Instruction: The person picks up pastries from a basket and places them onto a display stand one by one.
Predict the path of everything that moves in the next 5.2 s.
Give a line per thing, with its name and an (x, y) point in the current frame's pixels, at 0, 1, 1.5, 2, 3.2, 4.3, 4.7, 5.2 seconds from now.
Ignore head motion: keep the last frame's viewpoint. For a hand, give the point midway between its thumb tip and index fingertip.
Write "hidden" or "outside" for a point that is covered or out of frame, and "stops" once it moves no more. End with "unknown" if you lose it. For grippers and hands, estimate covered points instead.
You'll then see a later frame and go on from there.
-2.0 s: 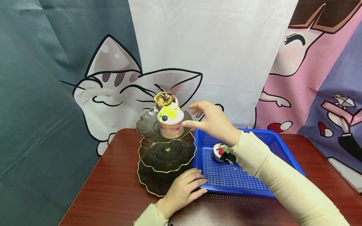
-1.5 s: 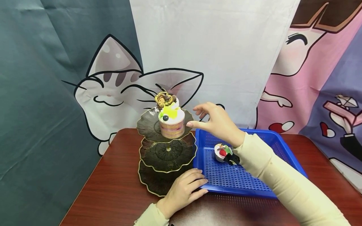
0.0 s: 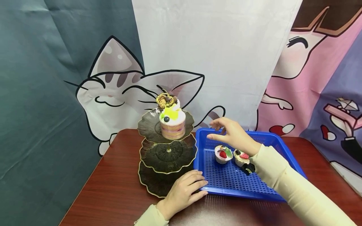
right hand: (209, 131) (219, 139) (223, 144) (224, 147) (222, 155) stops

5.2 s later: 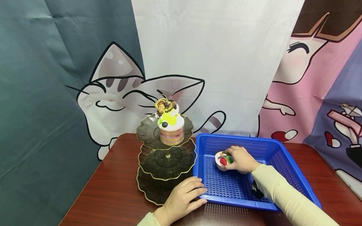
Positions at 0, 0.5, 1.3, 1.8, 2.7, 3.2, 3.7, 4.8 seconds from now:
pink frosted cupcake with strawberry: (223, 161) (224, 161) (224, 158) (223, 157) (222, 153) (217, 151) (208, 151) (184, 159)
right hand: (224, 161) (225, 161) (225, 159) (225, 157) (222, 152) (218, 151) (208, 150) (184, 158)

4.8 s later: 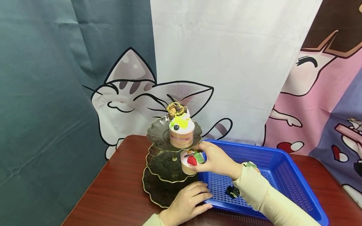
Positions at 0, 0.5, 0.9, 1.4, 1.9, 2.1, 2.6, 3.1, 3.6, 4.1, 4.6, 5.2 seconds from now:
pink frosted cupcake with strawberry: (192, 161) (184, 161) (178, 162) (176, 162) stops
right hand: (191, 161) (182, 159) (177, 162) (175, 161) (175, 160) (174, 159) (174, 159) (175, 157) (180, 164) (182, 160) (188, 158) (197, 152)

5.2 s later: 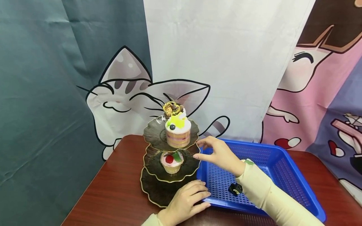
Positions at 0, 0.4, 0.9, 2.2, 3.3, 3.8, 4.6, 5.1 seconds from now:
right hand: (195, 151) (202, 152) (210, 153) (224, 157) (232, 159) (238, 161) (244, 162) (246, 166)

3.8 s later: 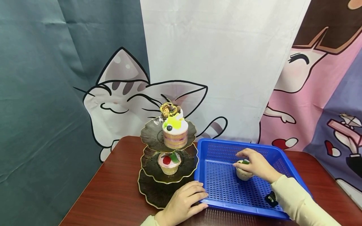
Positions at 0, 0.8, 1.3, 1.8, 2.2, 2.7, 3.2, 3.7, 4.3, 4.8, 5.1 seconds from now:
cream cupcake with blueberry and mixed fruit: (244, 171) (244, 171) (244, 171) (245, 169) (245, 170) (245, 169) (245, 169) (244, 168) (242, 164) (234, 156) (225, 150)
right hand: (235, 161) (242, 162) (243, 166) (244, 169) (244, 170) (244, 170) (244, 170) (244, 168) (242, 163) (233, 155) (224, 150)

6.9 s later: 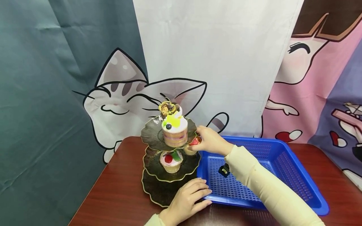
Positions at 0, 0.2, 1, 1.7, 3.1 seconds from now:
right hand: (190, 144) (189, 145) (183, 144) (179, 145) unknown

